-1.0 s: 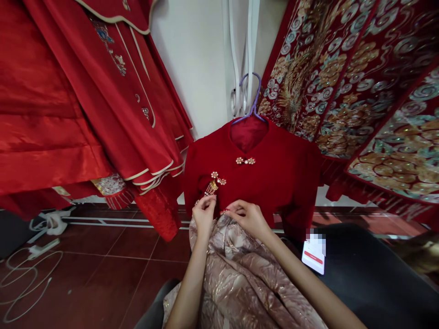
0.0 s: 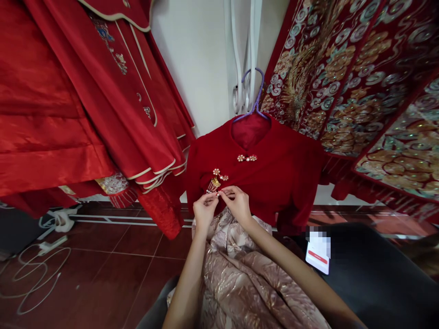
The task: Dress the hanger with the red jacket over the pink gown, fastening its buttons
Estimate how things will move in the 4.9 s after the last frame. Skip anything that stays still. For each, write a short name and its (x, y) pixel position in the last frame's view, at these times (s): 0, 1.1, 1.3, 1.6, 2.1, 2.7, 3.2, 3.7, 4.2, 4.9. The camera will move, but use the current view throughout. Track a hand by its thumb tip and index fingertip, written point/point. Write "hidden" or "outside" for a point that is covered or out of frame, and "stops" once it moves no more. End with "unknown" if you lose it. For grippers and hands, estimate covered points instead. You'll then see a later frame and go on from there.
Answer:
red velvet jacket: (254, 173) (254, 172) (255, 173) (255, 172) (254, 174) (257, 174) (263, 172) (273, 174) (271, 171) (265, 147)
left hand: (218, 197)/(217, 193) (219, 199)/(220, 196) (220, 198)/(217, 197) (220, 198)/(216, 197) (218, 185)/(218, 182) (223, 179)/(223, 177) (248, 163)/(249, 158) (253, 161)/(252, 162) (226, 152)/(233, 133) (190, 145)/(194, 143)
right hand: (222, 192)/(222, 192) (228, 199)/(226, 194) (226, 199)/(225, 195) (224, 198)/(224, 195) (233, 213)/(232, 210) (241, 217)/(241, 214) (271, 228)/(269, 225) (280, 216)/(270, 205) (256, 145)/(276, 118) (325, 147)/(318, 141)

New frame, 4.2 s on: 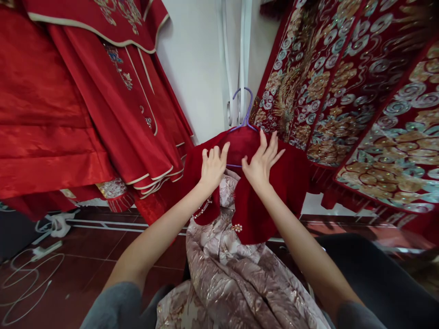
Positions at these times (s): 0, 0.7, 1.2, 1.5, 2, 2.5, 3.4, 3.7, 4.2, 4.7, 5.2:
red velvet jacket: (247, 181) (246, 160) (202, 218) (190, 218) stops
left hand: (220, 161)/(227, 144) (188, 154)/(191, 153) unknown
right hand: (248, 156)/(265, 132) (313, 159)/(307, 153) (281, 201)/(280, 201) (302, 173)/(297, 163) (300, 148)/(298, 149) (312, 177)/(311, 179) (318, 183)/(318, 185) (329, 177)/(325, 177) (275, 139)/(273, 141) (280, 139)/(277, 138) (281, 139)/(277, 138)

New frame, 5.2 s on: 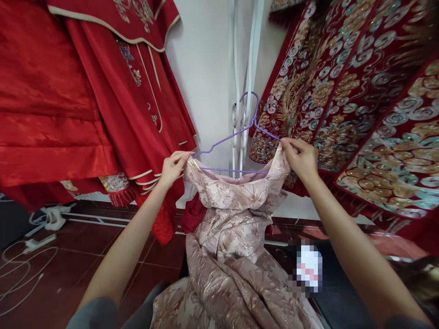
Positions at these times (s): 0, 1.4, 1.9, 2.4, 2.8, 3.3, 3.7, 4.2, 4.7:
red velvet jacket: (193, 216) (194, 210) (195, 201) (246, 176) (255, 159) (249, 164) (254, 180) (250, 183) (249, 187)
pink brocade gown: (233, 256) (229, 273) stops
left hand: (190, 154)/(195, 154) (198, 189)/(197, 192) (199, 170)/(200, 172) (202, 159)/(201, 161) (187, 134)/(187, 131) (210, 158)/(205, 158) (236, 178)/(240, 171) (238, 180)/(236, 176) (240, 182)/(242, 178)

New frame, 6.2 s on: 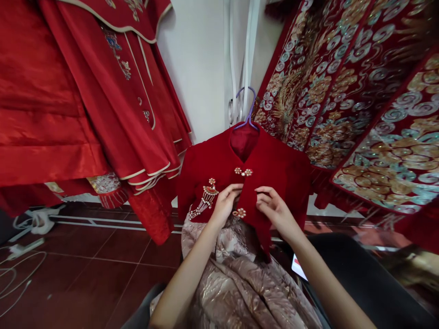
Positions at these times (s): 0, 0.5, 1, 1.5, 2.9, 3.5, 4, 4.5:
left hand: (238, 191)/(242, 189) (219, 196)/(219, 197) (215, 193)/(211, 188) (216, 192)/(213, 187) (215, 215)/(214, 210) (215, 212)/(213, 206) (215, 212)/(214, 208) (211, 211)/(212, 207)
right hand: (257, 203)/(258, 192) (222, 206)/(230, 200) (221, 191)/(223, 188) (220, 189)/(220, 187) (226, 221)/(228, 219) (220, 208)/(220, 208) (219, 207)/(220, 207) (223, 208)/(222, 208)

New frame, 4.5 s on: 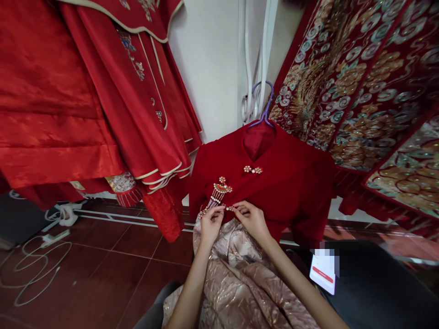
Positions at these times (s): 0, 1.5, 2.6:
left hand: (223, 212)/(224, 208) (232, 210)/(234, 220) (252, 171)/(253, 169)
right hand: (236, 209)/(234, 209) (238, 221)/(244, 222) (248, 224)/(255, 227)

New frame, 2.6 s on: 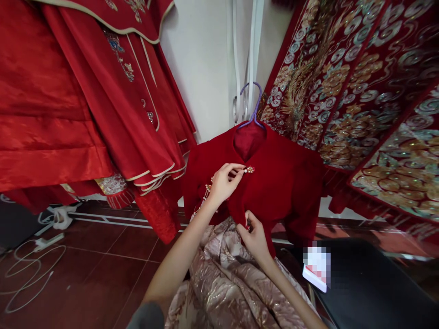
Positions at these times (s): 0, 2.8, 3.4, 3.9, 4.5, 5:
red velvet jacket: (252, 183) (243, 197) stops
pink brocade gown: (233, 276) (233, 276) (234, 256) (233, 257) (233, 256) (235, 262)
left hand: (242, 172)/(244, 170) (197, 166)/(198, 156) (205, 153)/(206, 145) (203, 148)/(203, 148) (190, 169)/(192, 171) (222, 172)/(222, 177)
right hand: (239, 225)/(245, 228) (315, 176)/(304, 169) (305, 151)/(306, 154) (307, 149)/(307, 153) (324, 162)/(323, 166) (327, 188)/(321, 193)

